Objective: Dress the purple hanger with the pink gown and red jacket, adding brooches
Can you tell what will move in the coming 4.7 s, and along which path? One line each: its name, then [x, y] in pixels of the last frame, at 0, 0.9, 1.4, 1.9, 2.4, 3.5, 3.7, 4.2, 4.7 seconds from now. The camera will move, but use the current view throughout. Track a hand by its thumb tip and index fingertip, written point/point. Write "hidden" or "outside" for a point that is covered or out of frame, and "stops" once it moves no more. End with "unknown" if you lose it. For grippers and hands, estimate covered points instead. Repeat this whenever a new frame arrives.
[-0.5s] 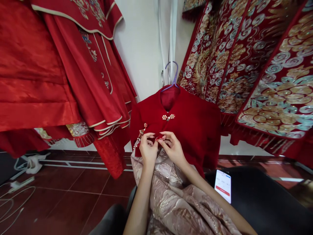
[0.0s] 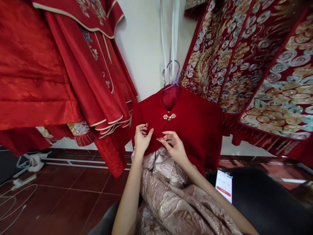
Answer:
left hand: [153, 129]/[146, 126] [152, 129]/[148, 128] [150, 127]/[150, 127] [145, 124]/[147, 125] [149, 126]/[148, 125] [148, 136]/[148, 130] [139, 142]/[141, 140] [145, 147]/[144, 145] [147, 151]/[149, 147]
right hand: [162, 140]/[163, 134] [159, 135]/[157, 132] [159, 133]/[156, 130] [155, 129]/[150, 126] [154, 126]/[151, 124] [159, 129]/[155, 127] [166, 135]/[164, 135] [167, 148]/[166, 144] [161, 154]/[159, 151]

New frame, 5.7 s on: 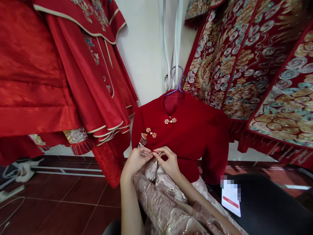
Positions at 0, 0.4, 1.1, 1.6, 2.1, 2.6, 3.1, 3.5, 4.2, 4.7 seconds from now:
left hand: [154, 156]/[153, 154] [153, 156]/[152, 152] [151, 156]/[152, 154] [150, 156]/[153, 155] [146, 151]/[148, 149] [152, 157]/[151, 155] [152, 154]/[152, 153] [149, 135]/[152, 134] [153, 133]/[154, 132] [170, 122]/[169, 121]
right hand: [155, 153]/[154, 151] [155, 154]/[154, 152] [155, 154]/[154, 152] [155, 154]/[153, 152] [155, 154]/[154, 152] [155, 154]/[154, 152] [156, 155]/[155, 154] [163, 158]/[162, 160] stops

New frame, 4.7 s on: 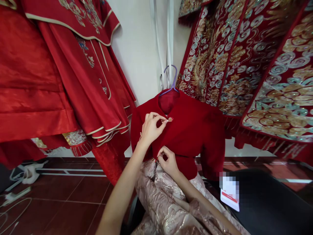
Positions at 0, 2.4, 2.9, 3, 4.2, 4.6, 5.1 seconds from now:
red velvet jacket with flower clasps: [177, 132] [212, 159] [141, 152] stops
pink brocade gown: [168, 199] [168, 199] [174, 177] [174, 177] [173, 176] stops
left hand: [166, 121]/[165, 121] [132, 102]/[138, 100] [154, 106]/[153, 111] [154, 106]/[153, 112] [139, 130]/[140, 131] [148, 113]/[150, 112] [146, 109]/[146, 109]
right hand: [160, 157]/[159, 158] [211, 132]/[208, 132] [210, 140]/[207, 132] [203, 142]/[200, 134] [234, 121]/[227, 124] [232, 126]/[227, 119] [224, 128]/[223, 119]

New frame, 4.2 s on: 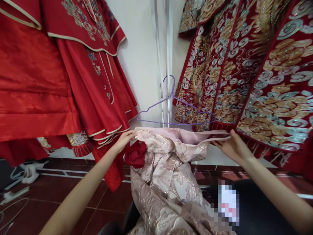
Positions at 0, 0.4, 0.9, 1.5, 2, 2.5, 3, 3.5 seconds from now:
left hand: [138, 134]/[138, 135] [147, 118]/[149, 118] [145, 114]/[146, 114] [145, 116]/[146, 116] [150, 120]/[152, 120] [142, 120]/[143, 121] [139, 125]/[137, 128] [139, 120]/[140, 119]
right hand: [228, 129]/[221, 132] [226, 133]/[222, 126] [219, 135]/[219, 127] [215, 126]/[216, 119] [200, 107]/[203, 112] stops

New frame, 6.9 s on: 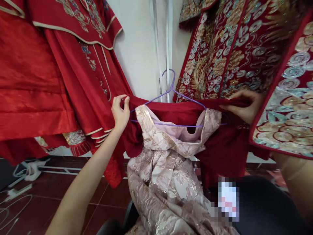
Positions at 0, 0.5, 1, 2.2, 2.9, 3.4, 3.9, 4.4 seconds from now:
red velvet jacket with flower clasps: [198, 134] [197, 137] [176, 131] [175, 133] [174, 132] [175, 131] [175, 131] [172, 132]
left hand: [127, 98]/[127, 97] [143, 115]/[141, 113] [163, 126]/[165, 122] [171, 128]/[167, 127] [168, 127]/[170, 128] [169, 132]/[170, 128] [163, 137]/[167, 133] [145, 139]/[142, 136]
right hand: [219, 104]/[229, 102] [194, 122]/[194, 112] [172, 130]/[173, 123] [171, 126]/[169, 122] [171, 128]/[172, 120] [170, 152]/[177, 133] [184, 147]/[181, 138] [157, 156]/[159, 147]

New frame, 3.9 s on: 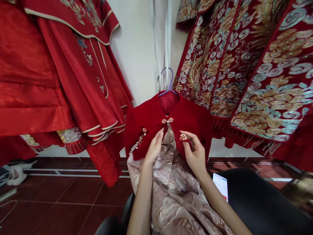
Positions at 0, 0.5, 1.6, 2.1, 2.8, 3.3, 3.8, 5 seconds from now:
red velvet jacket with flower clasps: [174, 127] [171, 127] [170, 129] [169, 130] [169, 130] [169, 131] stops
left hand: [162, 133]/[166, 129] [145, 136]/[141, 133] [148, 137]/[144, 132] [147, 137]/[146, 132] [147, 137]/[146, 135] [141, 153]/[139, 148] [145, 159]/[146, 153] [145, 154]/[147, 152]
right hand: [183, 142]/[180, 133] [158, 150]/[160, 141] [151, 135]/[150, 131] [151, 136]/[149, 133] [149, 134]/[149, 131] [162, 155]/[163, 151] [159, 157]/[161, 155] [150, 152]/[150, 152]

